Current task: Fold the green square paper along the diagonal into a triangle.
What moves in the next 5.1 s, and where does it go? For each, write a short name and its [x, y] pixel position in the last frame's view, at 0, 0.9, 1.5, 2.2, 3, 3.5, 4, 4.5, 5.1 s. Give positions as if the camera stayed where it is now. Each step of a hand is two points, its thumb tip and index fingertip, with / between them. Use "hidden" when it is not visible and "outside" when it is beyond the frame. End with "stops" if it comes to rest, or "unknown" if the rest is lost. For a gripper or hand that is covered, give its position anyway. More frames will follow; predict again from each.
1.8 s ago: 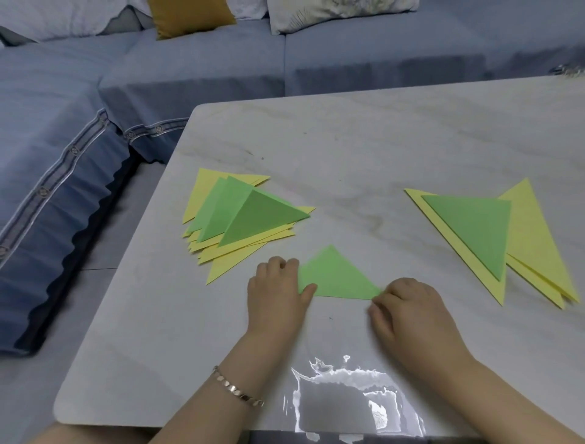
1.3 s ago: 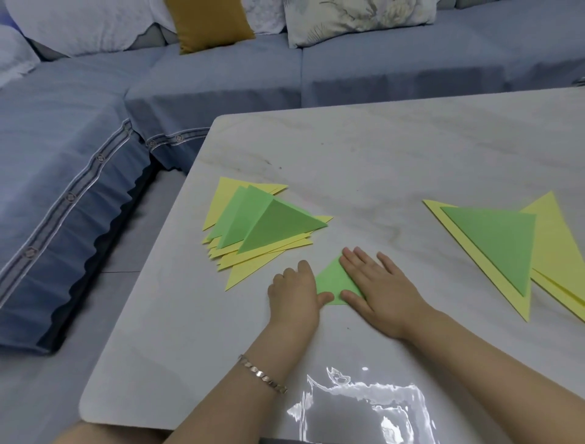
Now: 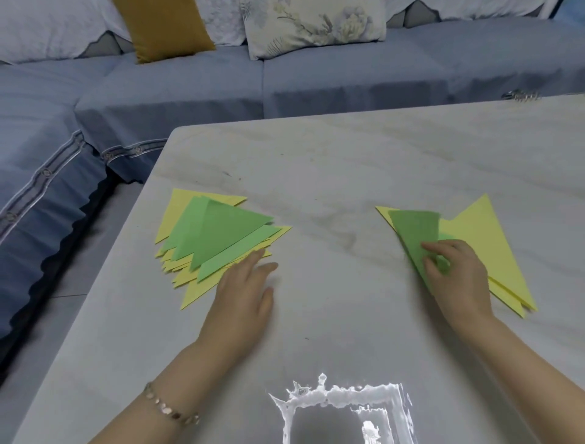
green paper triangle: [420, 233] [308, 296] [307, 303] [308, 291] [211, 231] stops
yellow paper triangle: [446, 227] [446, 227] [446, 227] [446, 227] [435, 237] [405, 235] [308, 297] [308, 299] [305, 304]
left hand: [269, 287]/[275, 268] [313, 345]/[305, 322] [255, 335]/[253, 344] [279, 292]/[275, 303] [236, 262]/[238, 241] [289, 292]/[297, 267] [287, 333]/[297, 316] [304, 361]/[300, 319] [365, 349]/[346, 330]
right hand: [426, 259]/[422, 246] [319, 334]/[323, 321] [360, 329]/[369, 315] [369, 323]/[365, 315] [406, 269]/[433, 240] [411, 265]/[425, 226] [349, 309]/[330, 294] [306, 355]/[312, 326] [376, 332]/[388, 307]

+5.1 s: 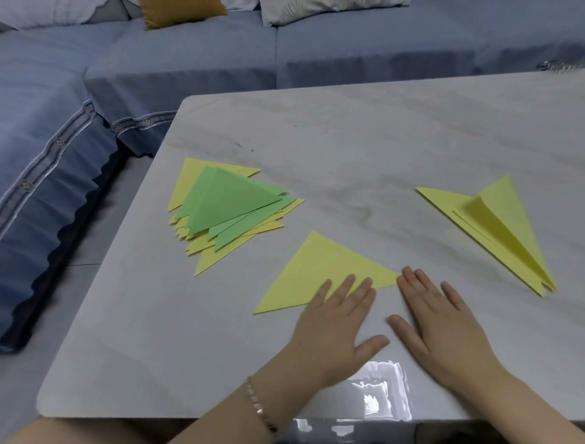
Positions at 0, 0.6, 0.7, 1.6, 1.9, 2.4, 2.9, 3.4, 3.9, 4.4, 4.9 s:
yellow paper triangle: [322, 273] [325, 274] [325, 273] [339, 269] [249, 194] [227, 199] stops
yellow paper triangle: [505, 225] [505, 225] [505, 225] [505, 225] [505, 225] [505, 225] [489, 211] [362, 244] [323, 253] stops
left hand: [379, 321]/[359, 304] [281, 342]/[276, 309] [270, 345]/[267, 312] [297, 268]/[288, 272] [222, 205]/[206, 209] [265, 218]/[254, 201] [330, 240]/[324, 216] [318, 260]/[317, 226] [289, 257]/[288, 236] [317, 302]/[312, 280] [343, 299]/[332, 300]
right hand: [390, 305]/[403, 282] [391, 306]/[404, 285] [390, 307]/[402, 284] [391, 306]/[404, 288] [392, 303]/[400, 291] [413, 283]/[414, 265] [527, 220]/[509, 216] [368, 258]/[369, 275] [371, 277]/[365, 248] [325, 287]/[327, 286] [387, 282]/[398, 284]

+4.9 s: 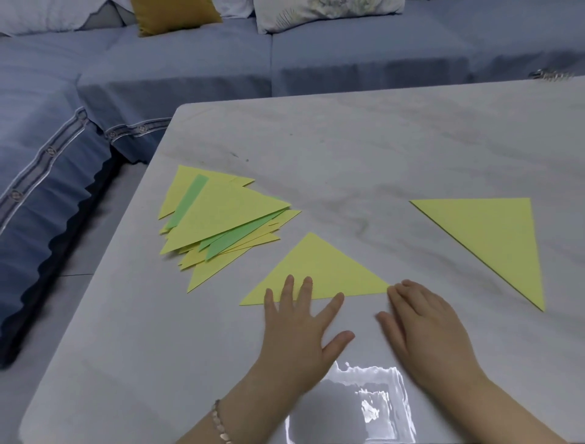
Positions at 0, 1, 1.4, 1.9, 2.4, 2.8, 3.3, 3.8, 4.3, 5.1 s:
yellow paper triangle: [315, 272] [312, 275] [316, 274] [273, 222] [231, 217] [221, 214] stops
yellow paper triangle: [495, 235] [495, 235] [495, 235] [495, 235] [495, 235] [482, 233] [330, 281] [324, 286] [322, 291] [324, 293]
left hand: [339, 315]/[328, 314] [248, 315]/[239, 319] [287, 288]/[254, 260] [233, 234]/[226, 246] [266, 248]/[257, 224] [302, 268]/[293, 248] [288, 282]/[283, 246] [292, 331]/[311, 317] [320, 346]/[321, 318] [304, 335]/[296, 323]
right hand: [384, 298]/[395, 297] [382, 301]/[395, 296] [384, 302]/[396, 297] [385, 315]/[395, 300] [408, 296]/[405, 276] [497, 245]/[490, 233] [354, 282]/[353, 279] [325, 335]/[319, 319] [404, 321]/[404, 313] [407, 325]/[412, 319]

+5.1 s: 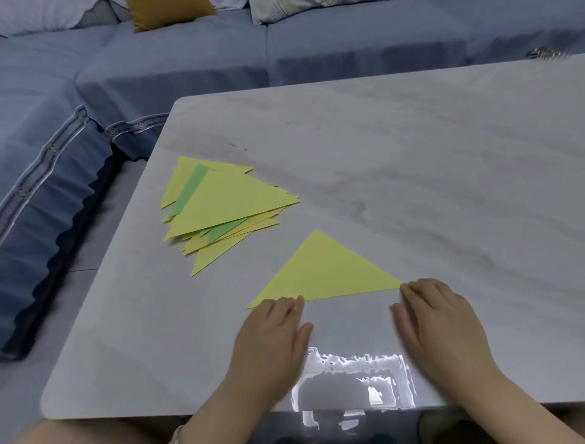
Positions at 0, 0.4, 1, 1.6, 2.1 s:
yellow paper triangle: [323, 272] [321, 273] [322, 272] [278, 211] [218, 195]
left hand: [303, 311]/[296, 302] [266, 309]/[260, 306] [291, 288]/[259, 275] [239, 231]/[235, 243] [236, 211]/[227, 184]
right hand: [403, 299]/[408, 295] [396, 297]/[405, 306] [410, 299]/[408, 299] [357, 266]/[360, 236] [335, 250]/[326, 236]

